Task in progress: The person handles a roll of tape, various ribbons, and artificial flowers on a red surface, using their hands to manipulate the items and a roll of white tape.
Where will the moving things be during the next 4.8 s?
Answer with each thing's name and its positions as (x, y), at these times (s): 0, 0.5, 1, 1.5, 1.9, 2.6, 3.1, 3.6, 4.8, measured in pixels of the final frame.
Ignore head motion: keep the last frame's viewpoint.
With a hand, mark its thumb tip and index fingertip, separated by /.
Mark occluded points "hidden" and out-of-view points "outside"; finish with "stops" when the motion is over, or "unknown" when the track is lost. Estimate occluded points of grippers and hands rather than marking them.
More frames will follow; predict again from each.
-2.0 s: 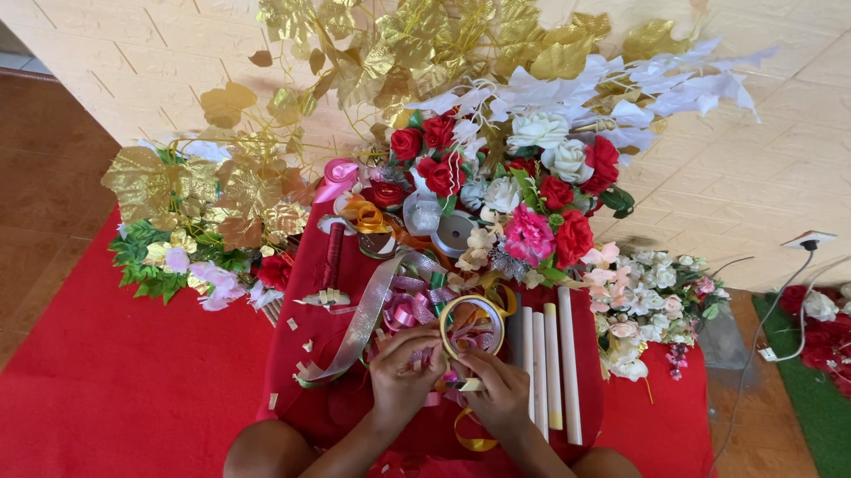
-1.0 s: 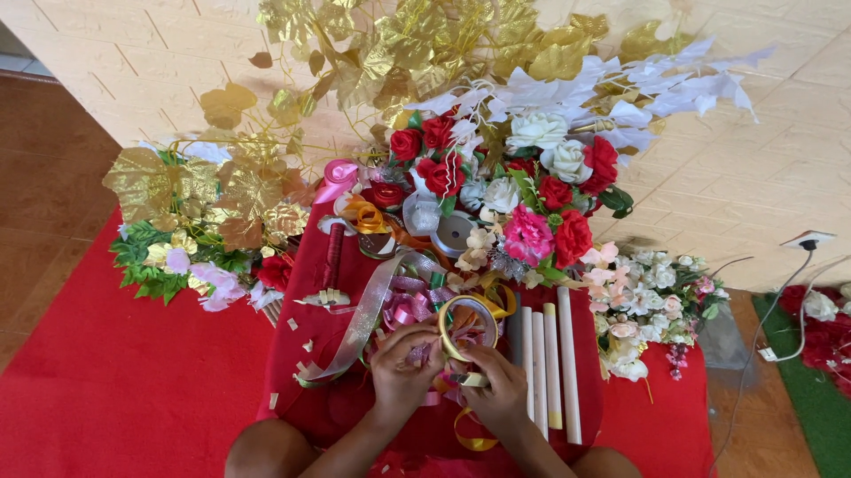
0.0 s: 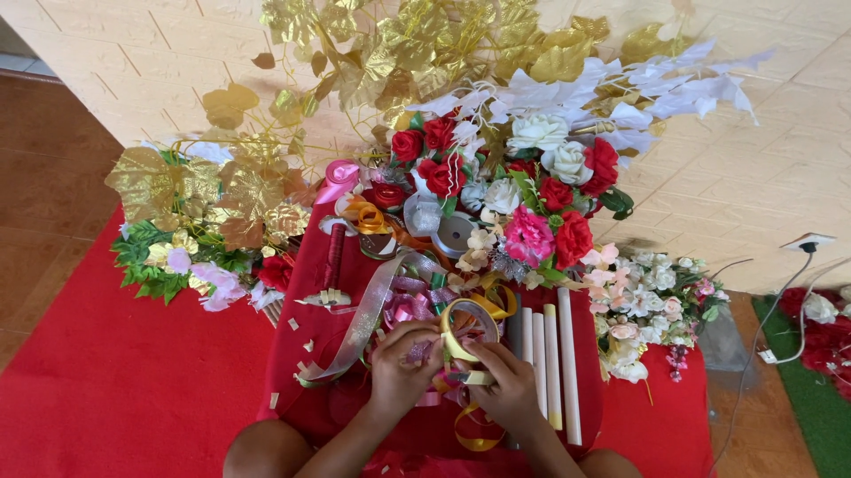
roll of yellowish tape: (468, 331) (472, 357) (478, 364) (480, 367) (474, 375) (433, 314) (437, 319) (437, 317) (389, 290)
slim cream-handled craft knife: (473, 378) (507, 363) (516, 365) (516, 364) (515, 368) (444, 361) (449, 358) (450, 358) (499, 327)
left hand: (441, 340)/(440, 334) (448, 358)/(449, 352) (452, 365)/(455, 356) (453, 368)/(457, 363) (448, 372)/(464, 364) (412, 331)/(428, 314) (438, 340)/(441, 345) (434, 339)/(439, 346) (384, 310)/(394, 314)
right hand: (458, 371)/(465, 342) (477, 369)/(472, 358) (486, 374)/(480, 357) (488, 377)/(480, 359) (486, 383)/(477, 362) (452, 375)/(445, 357) (452, 369)/(445, 355) (453, 369)/(445, 353) (499, 336)/(486, 346)

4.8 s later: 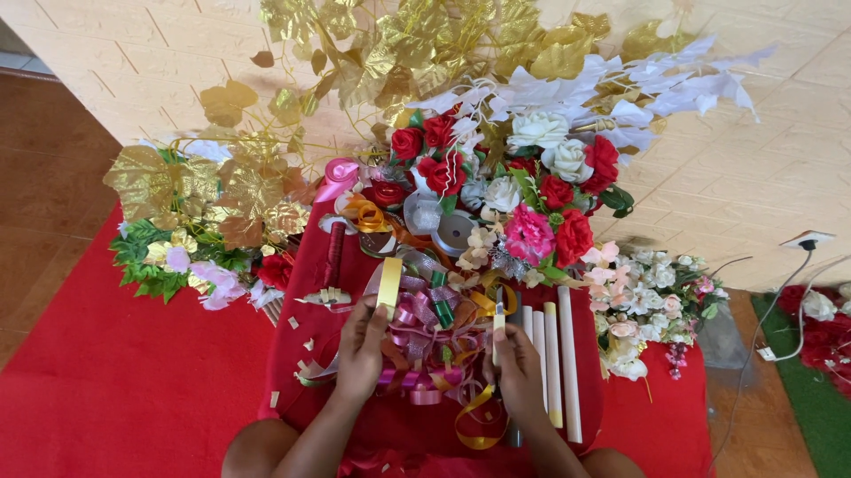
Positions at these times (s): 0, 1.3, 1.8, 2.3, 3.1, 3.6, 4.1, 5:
roll of yellowish tape: (388, 288) (477, 331) (476, 331) (475, 331) (477, 332) (477, 332) (476, 332) (453, 347)
slim cream-handled craft knife: (499, 325) (521, 329) (519, 329) (517, 329) (518, 329) (518, 330) (518, 330) (510, 339)
left hand: (383, 309)/(393, 312) (311, 286)/(311, 280) (311, 290)/(311, 284) (308, 288)/(306, 282) (314, 297)/(315, 290) (315, 297)/(315, 293) (305, 302)/(315, 291) (445, 380)/(453, 347)
right hand: (498, 334)/(486, 344) (496, 336)/(504, 331) (495, 336)/(502, 331) (493, 336)/(501, 331) (493, 336)/(500, 331) (494, 336)/(500, 330) (493, 336)/(502, 330) (479, 343)/(491, 333)

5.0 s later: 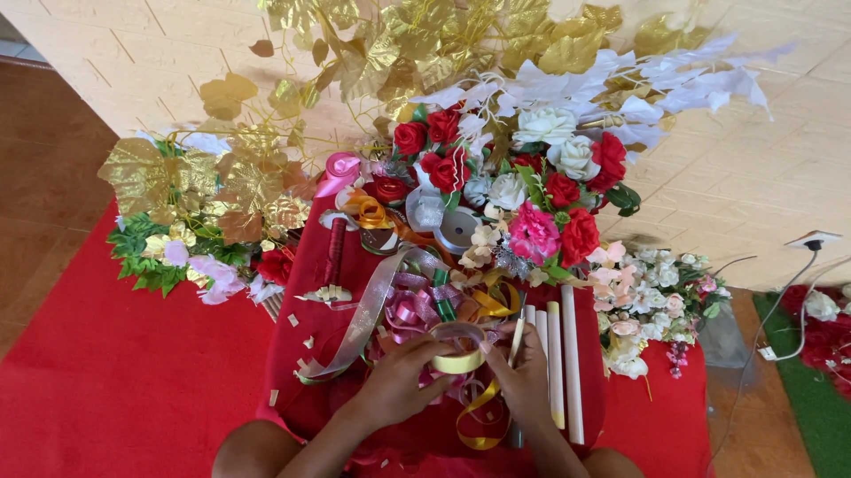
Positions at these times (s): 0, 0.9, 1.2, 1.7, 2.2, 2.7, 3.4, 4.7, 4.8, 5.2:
roll of yellowish tape: (457, 348) (464, 344) (461, 344) (469, 337) (465, 338) (468, 339) (472, 346) (430, 309) stops
slim cream-handled craft knife: (516, 340) (489, 366) (488, 368) (481, 370) (487, 367) (488, 365) (511, 348) (440, 363) stops
left hand: (450, 381)/(458, 348) (440, 349)/(446, 332) (426, 344)/(442, 326) (438, 343)/(439, 331) (432, 334)/(436, 325) (437, 340)/(437, 332) (442, 348)/(444, 341) (409, 322)/(426, 348) (424, 326)/(431, 341) (439, 334)/(439, 337)
right hand: (484, 344)/(496, 334) (462, 374)/(467, 364) (461, 374)/(465, 364) (455, 372)/(463, 357) (459, 368)/(465, 358) (461, 367)/(465, 356) (486, 360)/(488, 354) (438, 374)/(435, 385) (441, 371)/(440, 389) (444, 368)/(444, 384)

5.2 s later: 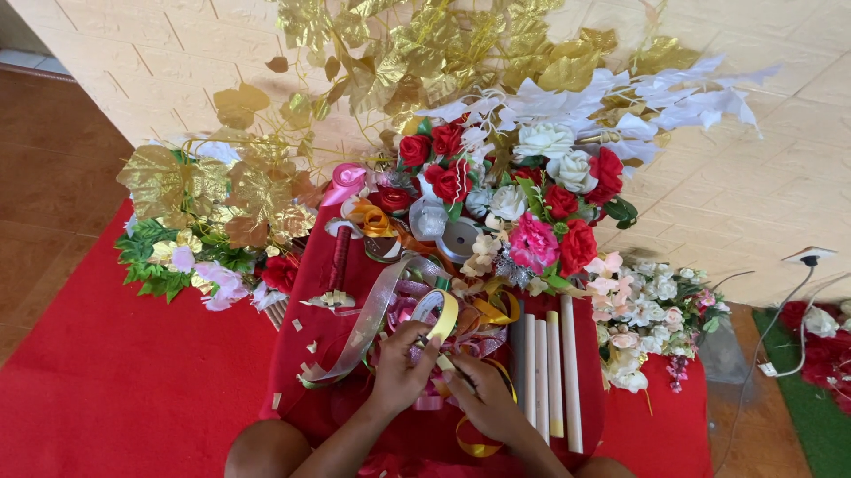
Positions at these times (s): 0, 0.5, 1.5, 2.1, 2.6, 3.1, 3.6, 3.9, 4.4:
roll of yellowish tape: (435, 317) (432, 316) (435, 316) (396, 293) (473, 353) (485, 339) stops
slim cream-handled craft knife: (445, 364) (446, 364) (449, 362) (500, 329) (513, 336) (532, 328) stops
left hand: (439, 337)/(439, 341) (434, 336)/(435, 345) (436, 340)/(439, 347) (393, 316)/(405, 317) (473, 406)/(477, 374) (298, 280)/(299, 277) (317, 291)/(320, 284) stops
right hand: (444, 371)/(443, 387) (445, 372)/(446, 383) (447, 370)/(438, 371) (499, 345)/(487, 347) (492, 348)/(492, 333) (509, 338)/(511, 325) (508, 336)/(512, 325) stops

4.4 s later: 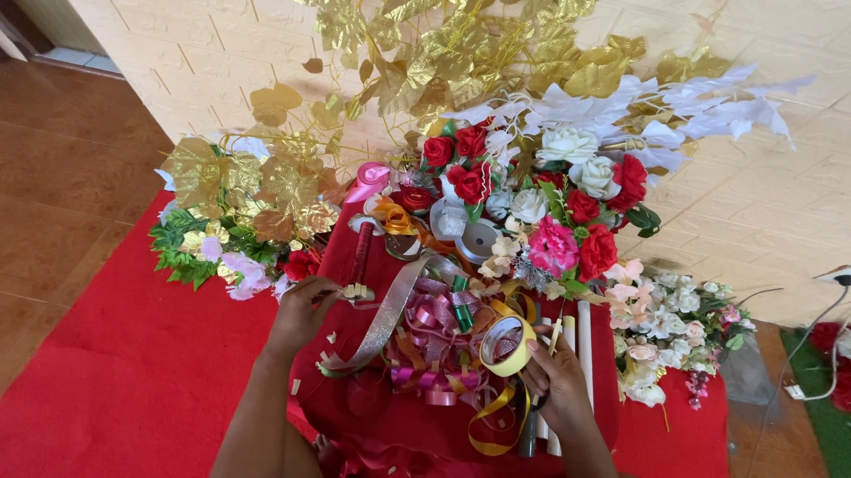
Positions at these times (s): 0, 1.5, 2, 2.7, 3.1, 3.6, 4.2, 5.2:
roll of yellowish tape: (507, 347) (588, 347) (567, 327) stops
slim cream-handled craft knife: (555, 336) (577, 341) (538, 331) (596, 355) (593, 355) (598, 356) (538, 348) (611, 355)
left hand: (338, 297)/(342, 288) (431, 413)/(443, 410) (434, 417)/(443, 418) stops
right hand: (529, 344)/(535, 332) (573, 356)/(581, 341) (550, 353)/(544, 330) (586, 358)/(587, 356) (585, 366)/(597, 349) (589, 356)/(581, 344) (538, 351)/(530, 332) (601, 367)/(613, 340)

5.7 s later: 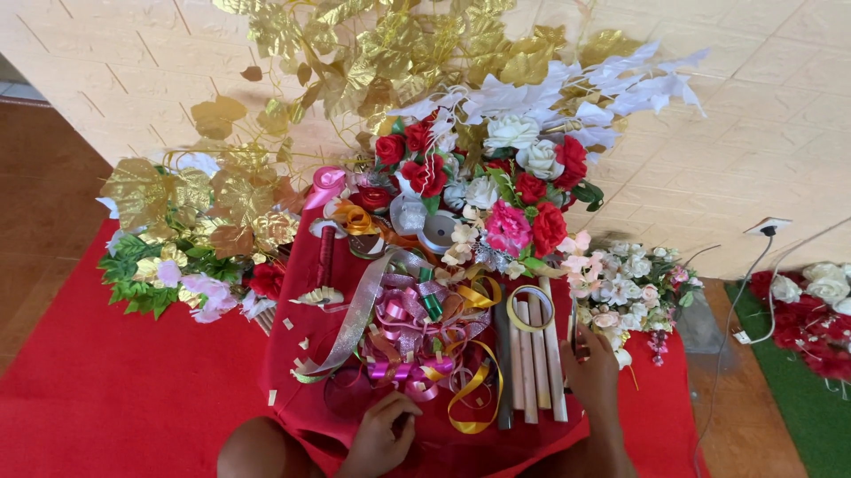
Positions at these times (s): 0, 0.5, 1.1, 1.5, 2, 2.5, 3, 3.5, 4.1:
roll of yellowish tape: (529, 308) (529, 308) (529, 308) (529, 308) (528, 309) (553, 306) (481, 323) (464, 304) (558, 318)
slim cream-handled craft knife: (574, 329) (494, 323) (504, 316) (494, 304) (486, 322) stops
right hand: (566, 343)/(577, 325) (486, 332)/(498, 309) (508, 308)/(522, 287) (490, 316)/(503, 298) (529, 330)/(536, 310) (552, 335)/(551, 323) (485, 360)/(481, 343) (470, 336)/(467, 319) (557, 345)/(560, 328)

